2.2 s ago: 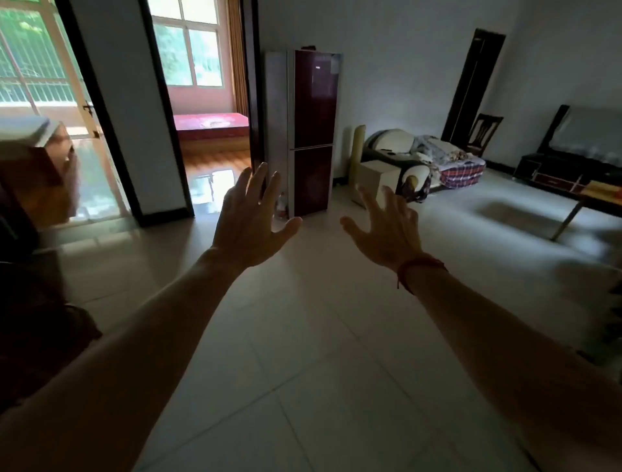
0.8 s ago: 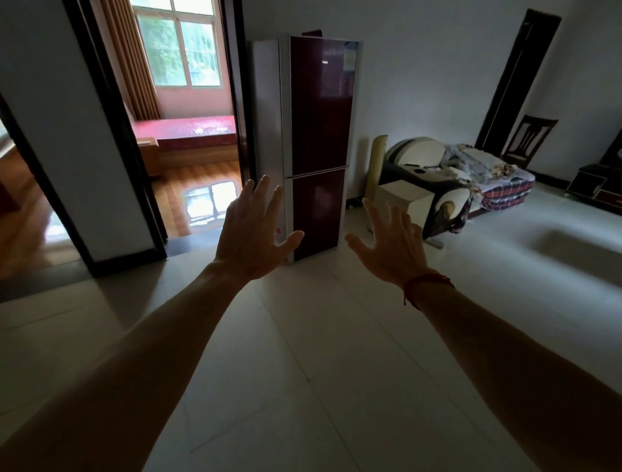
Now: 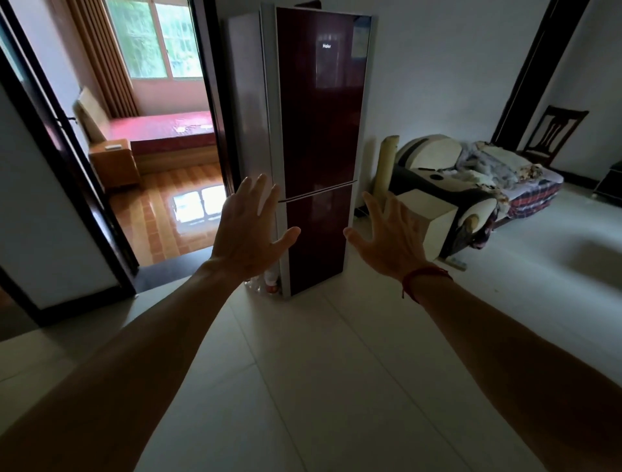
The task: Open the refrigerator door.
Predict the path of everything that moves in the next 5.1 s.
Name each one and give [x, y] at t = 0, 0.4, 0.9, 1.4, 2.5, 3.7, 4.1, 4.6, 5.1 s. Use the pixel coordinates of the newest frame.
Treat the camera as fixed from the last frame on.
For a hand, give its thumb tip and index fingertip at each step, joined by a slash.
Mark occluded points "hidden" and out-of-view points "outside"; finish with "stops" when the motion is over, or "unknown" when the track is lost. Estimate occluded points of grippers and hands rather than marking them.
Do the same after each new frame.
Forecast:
maroon upper refrigerator door: [321, 105] [321, 105] [321, 105] [321, 105] [318, 99] [321, 93] [334, 91] [356, 101] [380, 103]
left hand: [296, 228]/[273, 190] [305, 172]/[286, 151] [292, 145]/[279, 128] [285, 117]/[276, 104] [277, 73]/[266, 61] [288, 79]/[284, 74] [322, 87]/[316, 76] [338, 99]/[338, 96] [357, 124]/[360, 125]
right hand: [347, 229]/[368, 193] [342, 178]/[354, 154] [320, 150]/[327, 131] [308, 115]/[316, 98] [276, 107]/[294, 80] [280, 108]/[306, 87] [308, 109]/[332, 89] [351, 114]/[364, 97] [403, 121]/[405, 119]

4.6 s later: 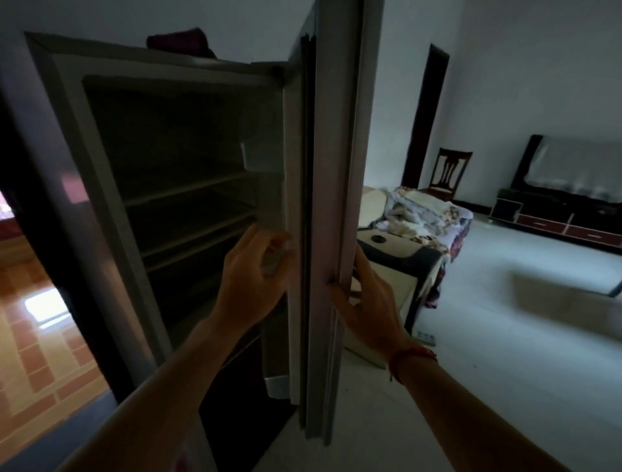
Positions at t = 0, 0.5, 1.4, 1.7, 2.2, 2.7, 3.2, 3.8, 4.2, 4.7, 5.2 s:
maroon upper refrigerator door: [321, 229] [361, 215] [389, 180] [388, 177] [386, 175] [399, 173] [409, 186] stops
left hand: [292, 251]/[289, 241] [330, 273]/[331, 267] [422, 231]/[419, 235] [409, 235]/[423, 229] [421, 231]/[428, 215] [422, 227]/[414, 200] [339, 225]/[313, 197] [238, 242]/[202, 198] [283, 243]/[254, 201] [380, 249]/[354, 213] [555, 321]/[532, 258]
right hand: [329, 280]/[349, 233] [428, 266]/[429, 258] [471, 219]/[479, 210] [462, 203]/[475, 196] [451, 201]/[466, 197] [442, 198]/[460, 194] [371, 207]/[390, 178] [285, 230]/[298, 186] [323, 231]/[334, 191] [413, 246]/[435, 209] outside

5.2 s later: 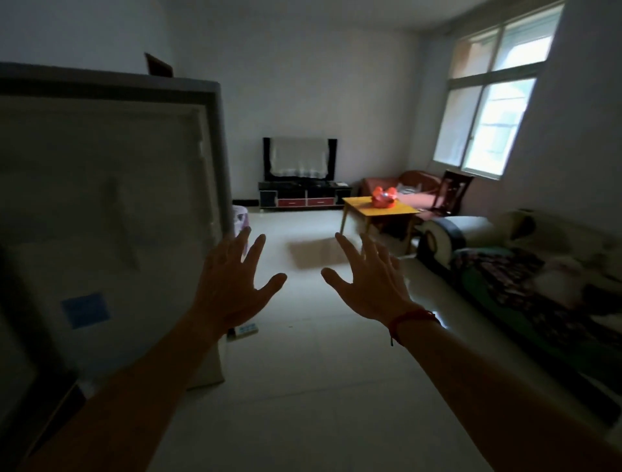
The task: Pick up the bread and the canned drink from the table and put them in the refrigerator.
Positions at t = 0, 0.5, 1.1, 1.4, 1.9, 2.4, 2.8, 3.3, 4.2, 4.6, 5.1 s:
left hand: [285, 274]/[263, 236] [409, 286]/[380, 255] [444, 274]/[414, 247] [431, 257]/[407, 238] [418, 215]/[404, 205] [421, 197]/[409, 190] [416, 185]/[406, 179] [405, 174]/[397, 171] [402, 169]/[396, 166] [394, 168]/[388, 166] [390, 168]/[384, 167]
right hand: [326, 269]/[341, 232] [452, 287]/[466, 255] [483, 279]/[496, 251] [464, 259]/[476, 237] [442, 219]/[452, 207] [441, 198]/[449, 189] [431, 186]/[435, 181] [416, 177]/[420, 173] [411, 172]/[413, 169] [402, 172]/[404, 169] [398, 172]/[400, 170]

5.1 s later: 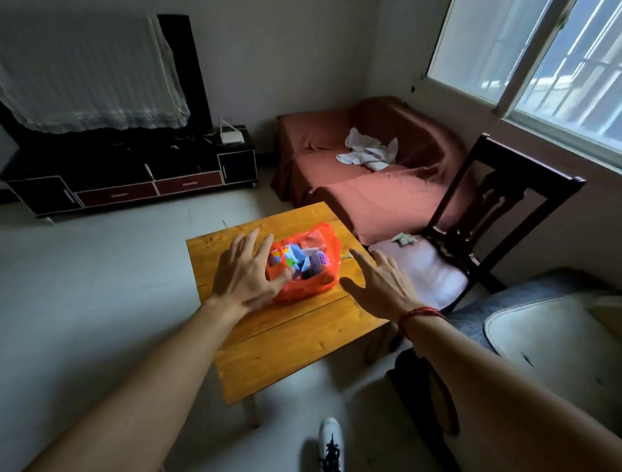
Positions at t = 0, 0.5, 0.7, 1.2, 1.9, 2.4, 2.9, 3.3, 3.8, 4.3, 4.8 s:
bread in clear wrapper: [313, 243] [313, 243] [313, 243] [313, 243] [313, 243] [313, 243] [315, 241] [317, 244] [317, 236] [304, 191] [265, 107]
purple and blue drink can: [319, 260] [319, 260] [319, 260] [319, 260] [320, 258] [317, 261] [318, 261] [323, 259] [330, 254] [334, 214] [324, 125]
left hand: [292, 267]/[269, 234] [291, 224]/[269, 209] [293, 222]/[274, 208] [307, 227]/[300, 220] [310, 246]/[312, 235] [307, 252]/[311, 239] [309, 255]/[307, 239] [309, 255]/[309, 240] [310, 243]/[312, 237] [307, 203]/[305, 196] [268, 122]/[267, 108]
right hand: [340, 277]/[351, 245] [327, 237]/[332, 217] [325, 235]/[331, 217] [320, 240]/[321, 229] [314, 262]/[327, 249] [314, 265]/[324, 249] [316, 266]/[326, 260] [317, 266]/[328, 258] [322, 257]/[334, 245] [325, 219]/[333, 206] [313, 135]/[322, 118]

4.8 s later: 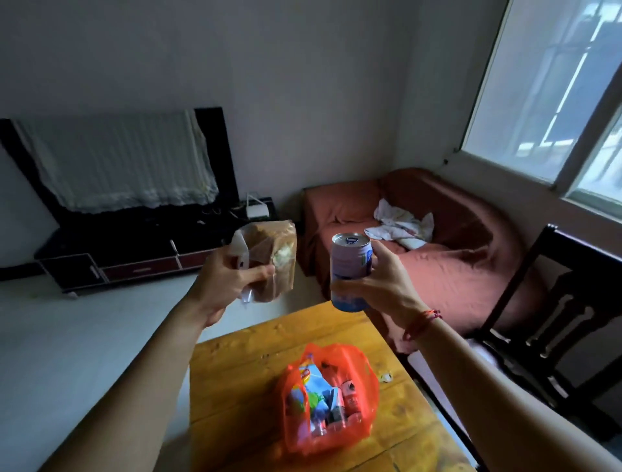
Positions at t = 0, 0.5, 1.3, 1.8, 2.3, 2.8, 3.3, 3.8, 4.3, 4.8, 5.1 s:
bread in clear wrapper: [266, 260] [142, 261] hidden hidden hidden hidden hidden hidden hidden hidden hidden
purple and blue drink can: [350, 272] [311, 224] outside hidden hidden hidden hidden hidden hidden hidden hidden
left hand: [272, 270]/[271, 251] [176, 267]/[174, 232] unknown
right hand: [334, 288]/[346, 257] [291, 253]/[303, 206] outside unknown

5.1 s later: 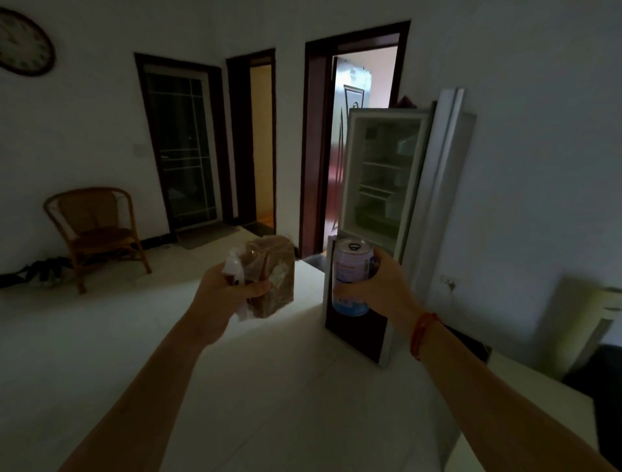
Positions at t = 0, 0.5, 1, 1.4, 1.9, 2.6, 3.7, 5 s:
bread in clear wrapper: [264, 275] [283, 207] [284, 185] [303, 174] [343, 163] [360, 155] [391, 149] [393, 158]
purple and blue drink can: [353, 277] [333, 213] [322, 189] [335, 177] [365, 169] [379, 160] [413, 158] [415, 157]
left hand: [266, 287]/[262, 258] [284, 210]/[282, 195] [285, 187]/[284, 181] [304, 177]/[305, 171] [342, 167]/[344, 160] [360, 157]/[362, 153] [394, 148]/[395, 147] [395, 159]/[400, 154]
right hand: [335, 291]/[349, 255] [322, 220]/[331, 204] [312, 194]/[321, 185] [327, 183]/[334, 172] [357, 171]/[367, 164] [374, 162]/[379, 155] [404, 160]/[412, 157] [408, 161]/[417, 155]

